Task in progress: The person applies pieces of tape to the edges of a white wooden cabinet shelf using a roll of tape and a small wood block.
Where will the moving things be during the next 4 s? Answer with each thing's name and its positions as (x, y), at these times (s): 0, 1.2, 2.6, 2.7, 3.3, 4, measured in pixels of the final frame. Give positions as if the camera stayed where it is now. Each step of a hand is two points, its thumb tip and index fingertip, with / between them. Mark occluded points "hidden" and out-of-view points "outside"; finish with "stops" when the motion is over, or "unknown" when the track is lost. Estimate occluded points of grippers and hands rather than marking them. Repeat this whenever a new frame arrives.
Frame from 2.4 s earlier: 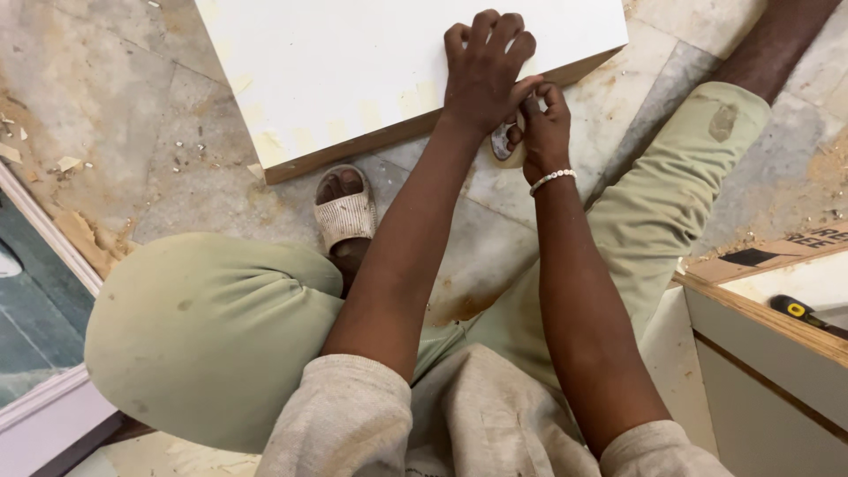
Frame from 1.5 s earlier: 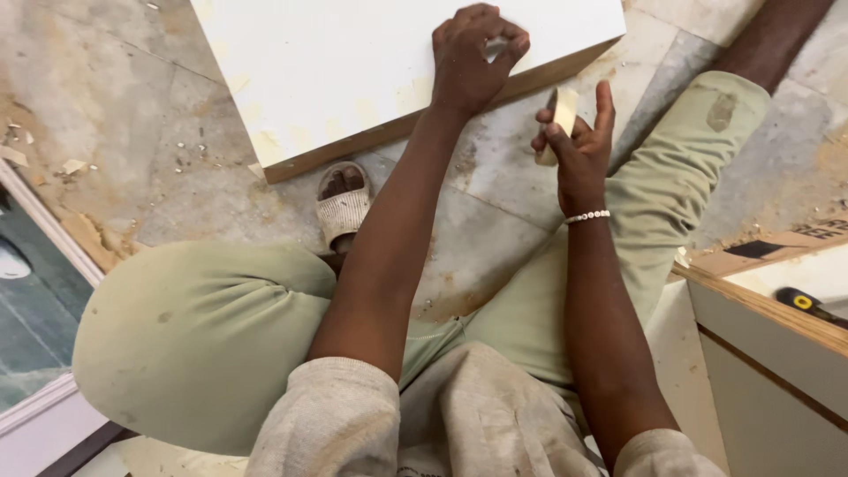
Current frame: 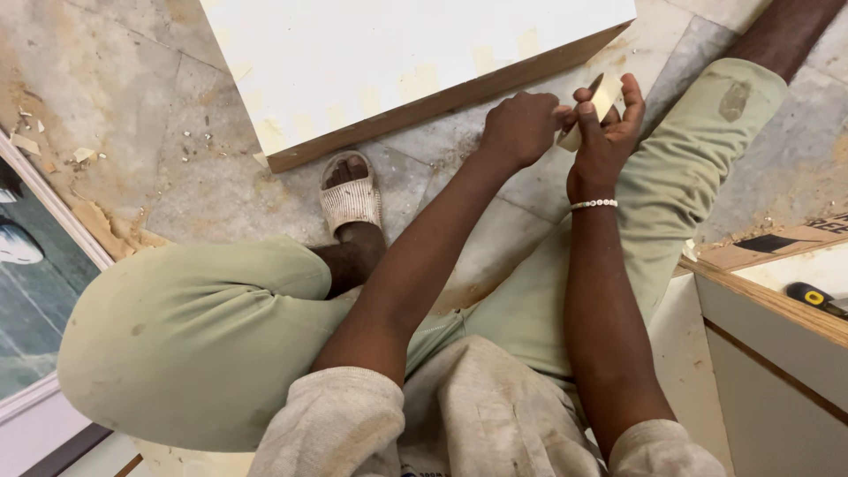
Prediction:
roll of masking tape: (590, 110) (541, 126) (559, 143) (586, 121) (618, 44) (578, 102)
white wooden cabinet shelf: (400, 48) (400, 48) (400, 48) (400, 48) (372, 34) (347, 64)
left hand: (571, 112)/(548, 131) (569, 36)/(552, 37) (556, 51)/outside (540, 50)/outside (549, 66)/(558, 6) (514, 59)/(496, 30)
right hand: (583, 103)/(624, 78) (566, 74)/(570, 69) (558, 122)/(559, 128) (589, 90)/(604, 89) (607, 19)/(637, 11) (578, 93)/(604, 70)

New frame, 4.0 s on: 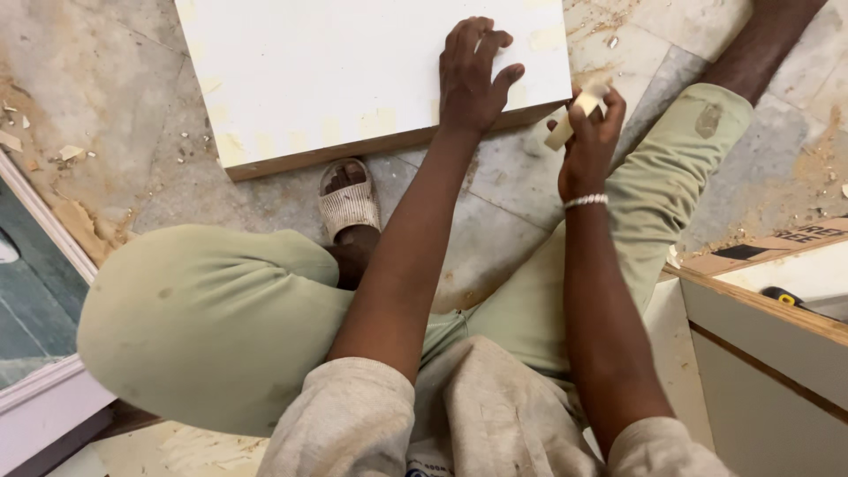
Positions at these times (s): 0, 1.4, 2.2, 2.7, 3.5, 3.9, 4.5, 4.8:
roll of masking tape: (575, 115) (533, 155) (531, 161) (542, 162) (573, 3) (570, 13) (527, 80) (487, 103)
white wooden cabinet shelf: (374, 60) (374, 60) (374, 60) (374, 60) outside outside outside outside
left hand: (520, 71)/(506, 43) (558, 84)/(546, 79) (562, 109)/(560, 64) (565, 100)/(571, 53) (556, 84)/(553, 24) (551, 94)/(545, 31) (506, 109)/(501, 95) (467, 96)/(457, 104)
right hand: (576, 106)/(599, 89) (553, 117)/(557, 117) (546, 118)/(538, 124) (550, 129)/(550, 139) outside (546, 1)/(556, 3) (506, 61)/(523, 59) (471, 87)/(486, 86)

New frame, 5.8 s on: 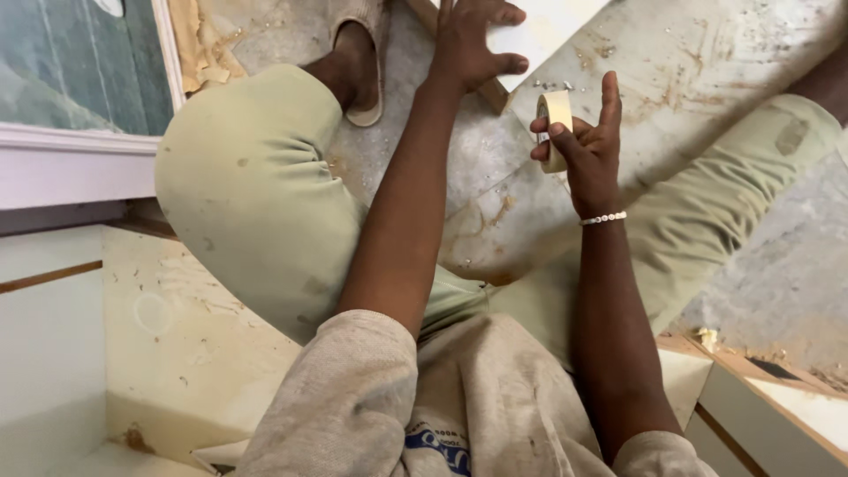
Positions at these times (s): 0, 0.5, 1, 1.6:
roll of masking tape: (554, 130) (549, 114) (609, 169) (566, 131)
left hand: (531, 66)/(516, 14) (553, 74)/(537, 56) (556, 48)/(525, 57) (576, 95)/(545, 90)
right hand: (557, 124)/(617, 75) (555, 102)/(586, 47) (601, 136)/(601, 127) (591, 107)/(589, 88)

